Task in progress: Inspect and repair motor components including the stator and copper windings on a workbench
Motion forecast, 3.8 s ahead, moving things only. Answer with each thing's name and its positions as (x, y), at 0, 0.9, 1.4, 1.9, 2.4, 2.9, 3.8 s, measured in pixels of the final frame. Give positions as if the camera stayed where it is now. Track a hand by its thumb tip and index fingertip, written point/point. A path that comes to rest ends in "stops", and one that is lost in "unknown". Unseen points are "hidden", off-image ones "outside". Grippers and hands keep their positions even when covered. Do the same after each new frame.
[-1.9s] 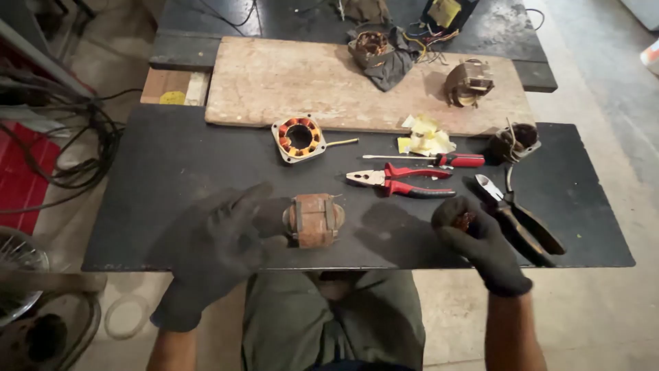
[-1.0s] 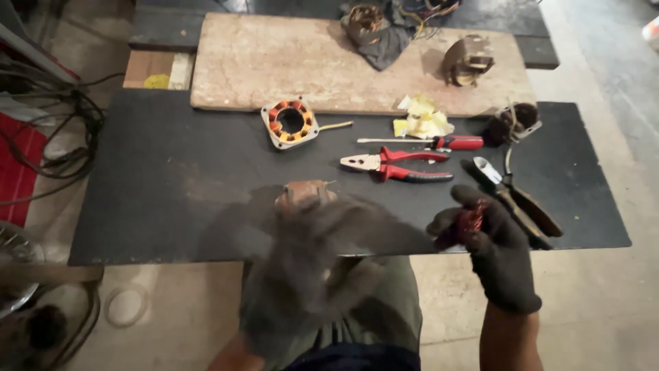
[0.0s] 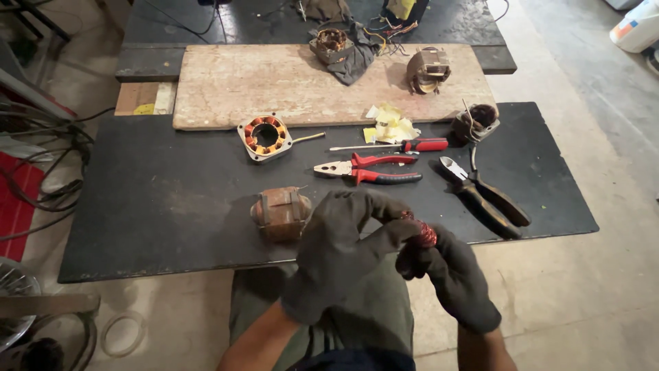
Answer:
coiled copper wire bundle: (421, 232) (384, 237) (384, 235) (388, 227) (368, 221) (363, 217) (361, 199)
left hand: (413, 225)/(404, 216) (387, 200)/(380, 199) (386, 200)/(398, 203) (380, 192)/(396, 192) (366, 186)/(360, 200) (342, 196)/(351, 185) (234, 197)/(234, 184)
right hand: (429, 252)/(411, 249) (386, 247)/(379, 255) (388, 247)/(377, 261) (402, 237)/(379, 243) (377, 228)/(362, 252) (371, 226)/(358, 235) (350, 208)/(347, 188)

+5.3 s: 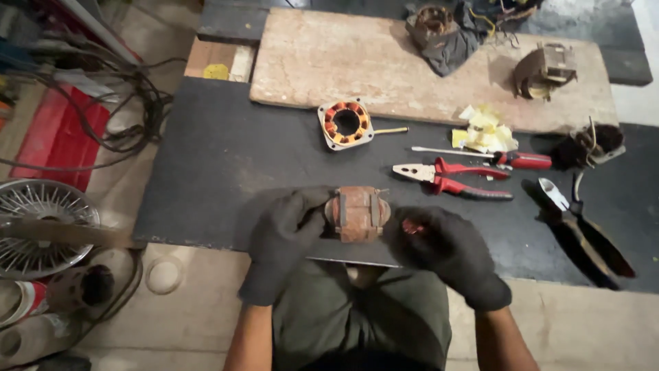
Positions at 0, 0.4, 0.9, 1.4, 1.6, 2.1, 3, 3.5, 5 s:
coiled copper wire bundle: (413, 227) (509, 204) (495, 208) stops
left hand: (330, 211)/(324, 206) (324, 212)/(333, 205) (333, 203)/(326, 205) (316, 202)/(325, 188) (313, 201)/(322, 192) (334, 208)/(325, 216) (345, 210)/(330, 205) (317, 191)/(313, 208) (334, 218)/(323, 224)
right hand: (403, 237)/(405, 211) (511, 217)/(509, 188) (401, 227)/(390, 194) (402, 242)/(394, 219) (392, 226)/(392, 210) (394, 217)/(393, 199) (405, 232)/(396, 209) (398, 232)/(385, 215) (400, 226)/(402, 184)

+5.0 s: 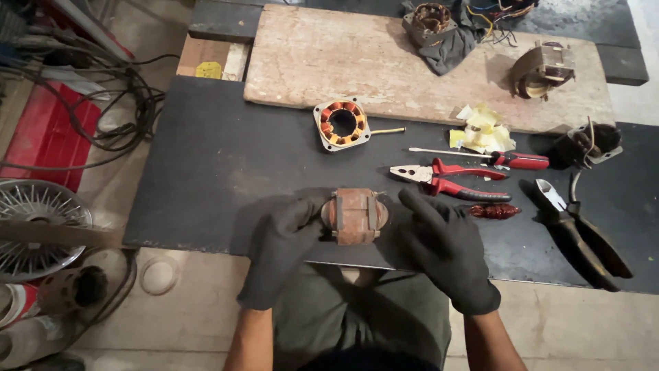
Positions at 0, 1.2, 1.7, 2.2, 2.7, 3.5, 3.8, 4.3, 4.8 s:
left hand: (331, 221)/(320, 227) (334, 215)/(323, 220) (320, 201)/(321, 210) (325, 219)/(333, 196) (327, 216)/(317, 223) (334, 226)/(325, 226) (331, 209)/(322, 223) (307, 228)/(329, 209) (339, 204)/(345, 176)
right hand: (397, 230)/(400, 188) (411, 223)/(385, 205) (400, 252)/(385, 224) (395, 251)/(378, 226) (407, 241)/(401, 204) (401, 217)/(395, 195) (401, 220)/(400, 178) (398, 241)/(399, 194) (388, 245)/(390, 196)

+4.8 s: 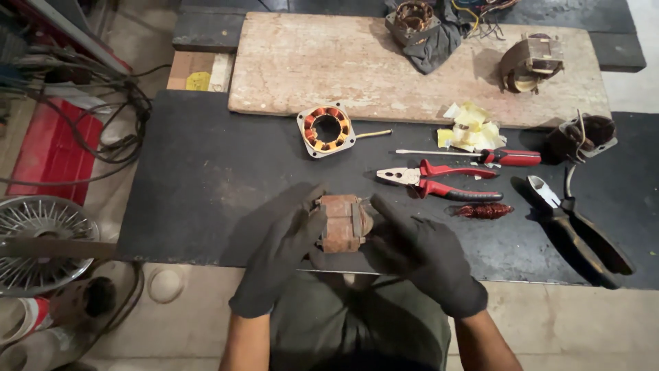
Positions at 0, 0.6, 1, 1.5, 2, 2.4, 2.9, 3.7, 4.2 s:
rusty brown motor stator: (340, 223) (333, 222) (260, 200) stops
coiled copper wire bundle: (484, 210) (484, 210) (484, 210) (484, 210) (487, 227) (464, 344) (414, 345) (420, 359) outside
left hand: (320, 212)/(328, 183) (341, 262)/(320, 172) (272, 239)/(238, 159) (309, 270)/(294, 237) (489, 303)/(490, 263) outside/(472, 336) outside/(395, 345) outside outside
right hand: (377, 249)/(377, 199) (453, 234)/(447, 222) (449, 225)/(442, 203) (540, 258)/(535, 226) (497, 254)/(504, 227) (499, 347)/(488, 306) outside/(421, 364) outside outside

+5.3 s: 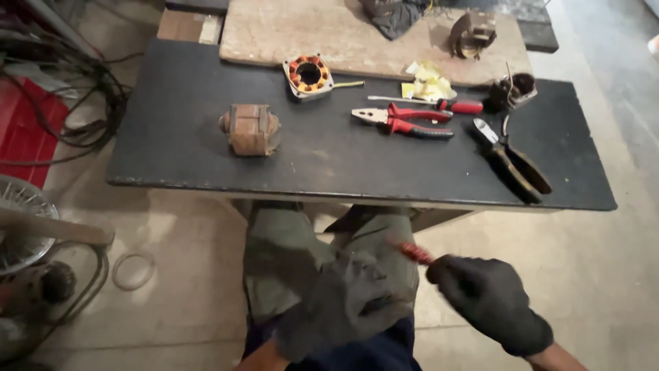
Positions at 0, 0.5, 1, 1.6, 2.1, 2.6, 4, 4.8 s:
coiled copper wire bundle: (416, 254) (437, 251) (401, 333) (396, 239) (354, 236) (361, 162) (344, 163) (316, 143)
left hand: (408, 306)/(398, 300) (401, 301)/(381, 306) (372, 286)/(381, 269) (373, 256)/(376, 250) (350, 204)/(340, 205) (326, 175)/(327, 179) (337, 153)/(345, 131) (309, 147)/(311, 110)
right hand: (440, 282)/(434, 283) (462, 282)/(449, 293) (454, 326)/(455, 342) (425, 261)/(425, 262) (391, 248)/(384, 245) (369, 183)/(361, 190) (359, 202)/(358, 215) (329, 155)/(320, 184)

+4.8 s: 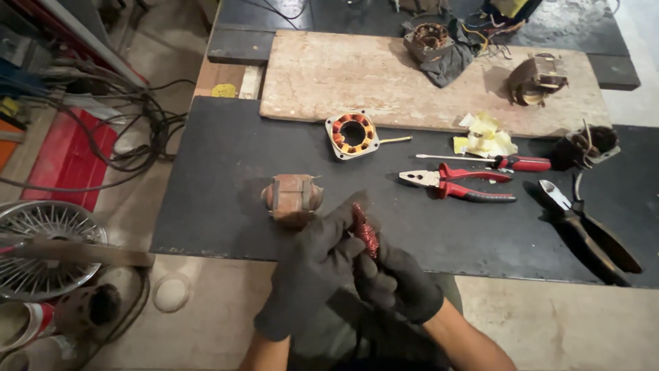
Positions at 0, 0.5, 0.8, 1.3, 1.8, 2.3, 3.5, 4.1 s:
rusty brown motor stator: (292, 198) (292, 198) (292, 198) (292, 198) (292, 198) (299, 197) (383, 219) (382, 219)
coiled copper wire bundle: (366, 231) (359, 213) (369, 212) (380, 225) (379, 212) hidden (456, 220) (431, 210)
left hand: (359, 239)/(360, 194) (355, 221)/(354, 193) (356, 223)/(367, 189) (387, 261)/(392, 198) (336, 246)/(274, 171) (287, 161)/(284, 183) (364, 204)/(356, 185) (329, 227)/(331, 211)
right hand: (377, 237)/(368, 270) (361, 229)/(357, 189) (364, 230)/(362, 187) (375, 236)/(361, 225) (377, 211)/(368, 218) (361, 195)/(353, 199) (447, 237)/(443, 211) (441, 245)/(437, 213)

